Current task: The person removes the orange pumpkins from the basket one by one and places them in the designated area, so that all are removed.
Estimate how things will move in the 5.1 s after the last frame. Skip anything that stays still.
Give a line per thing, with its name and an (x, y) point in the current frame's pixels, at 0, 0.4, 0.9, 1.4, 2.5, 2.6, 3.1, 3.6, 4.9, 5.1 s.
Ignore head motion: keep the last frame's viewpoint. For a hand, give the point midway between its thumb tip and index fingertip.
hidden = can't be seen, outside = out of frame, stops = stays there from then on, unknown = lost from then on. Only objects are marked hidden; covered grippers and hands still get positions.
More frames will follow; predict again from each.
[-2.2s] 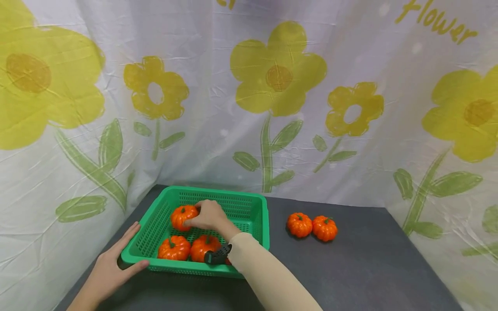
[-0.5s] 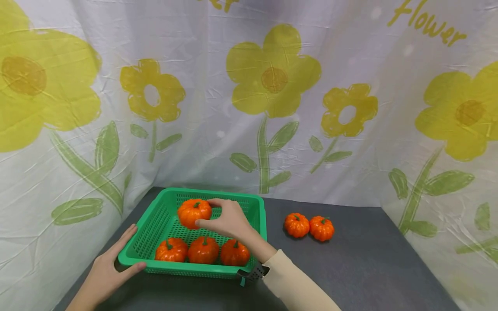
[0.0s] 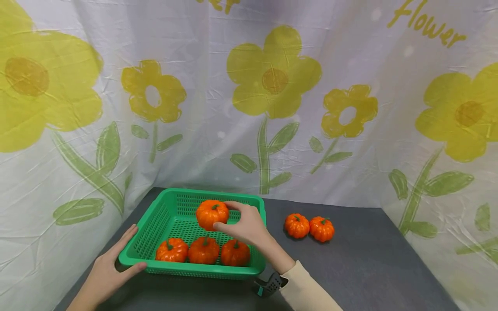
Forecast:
small orange pumpkin: (212, 215) (227, 215) (253, 214) (287, 214) (351, 218) (353, 220) (348, 232) stops
right hand: (214, 212) (229, 214) (255, 214) (289, 215) (352, 221) (353, 222) (349, 235) (347, 234) (355, 231) (358, 228)

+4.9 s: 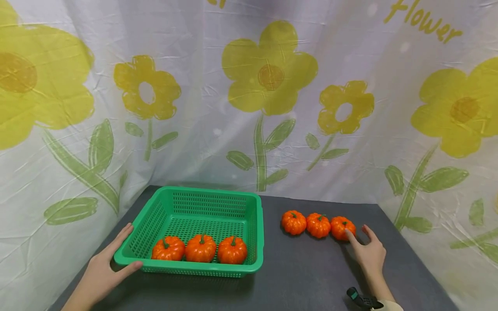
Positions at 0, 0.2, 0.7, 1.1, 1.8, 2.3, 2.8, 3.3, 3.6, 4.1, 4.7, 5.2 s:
right hand: (351, 227) (354, 224) (345, 213) (323, 210) (274, 208) (246, 212) (228, 227) (222, 236) (223, 245) (228, 248) stops

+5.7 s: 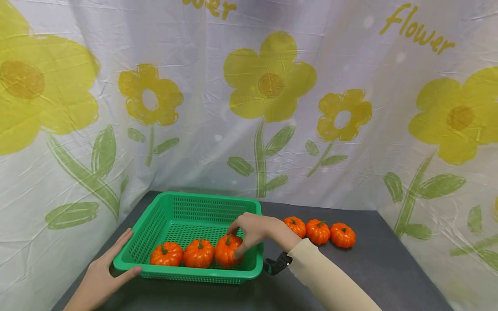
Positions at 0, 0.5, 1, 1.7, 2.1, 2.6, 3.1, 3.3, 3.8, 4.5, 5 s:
small orange pumpkin: (229, 251) (230, 243) (230, 238) (251, 222) (270, 219) (297, 214) (320, 213) (331, 213) (363, 214) (372, 235) (370, 238)
right hand: (225, 245) (228, 237) (229, 234) (250, 220) (271, 218) (297, 213) (321, 212) (332, 212) (363, 216) (372, 234) (369, 236)

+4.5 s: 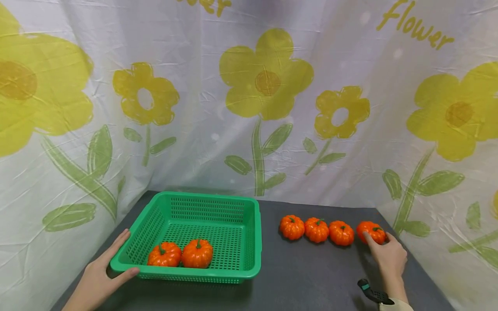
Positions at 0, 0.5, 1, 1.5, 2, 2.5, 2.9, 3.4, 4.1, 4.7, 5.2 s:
right hand: (371, 231) (368, 234) (367, 233) (372, 227) (355, 206) (312, 204) (285, 202) (254, 198) (229, 188) (205, 194) (191, 212)

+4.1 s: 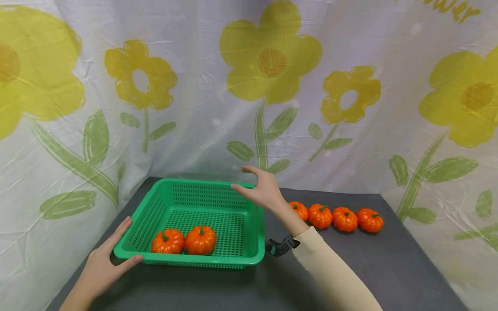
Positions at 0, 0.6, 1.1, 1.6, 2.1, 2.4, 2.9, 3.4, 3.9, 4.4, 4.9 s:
small orange pumpkin: (201, 241) (201, 241) (201, 241) (201, 241) (200, 242) (199, 242) (199, 240) (205, 226) (218, 215) (248, 204) (277, 210)
right hand: (232, 177) (207, 182) (193, 200) (191, 229) (196, 238) (197, 239) (197, 234) (204, 222) (216, 212) (246, 202) (275, 209)

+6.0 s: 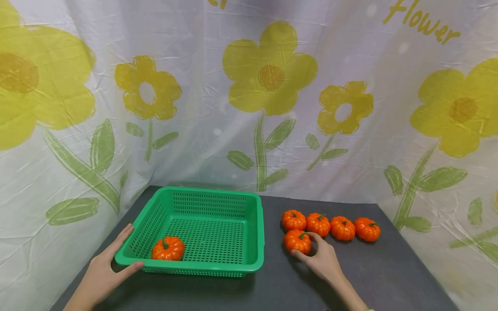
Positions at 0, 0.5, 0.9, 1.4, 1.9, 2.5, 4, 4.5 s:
right hand: (295, 240) (295, 242) (296, 241) (299, 235) (287, 221) (251, 208) (195, 197) (185, 203)

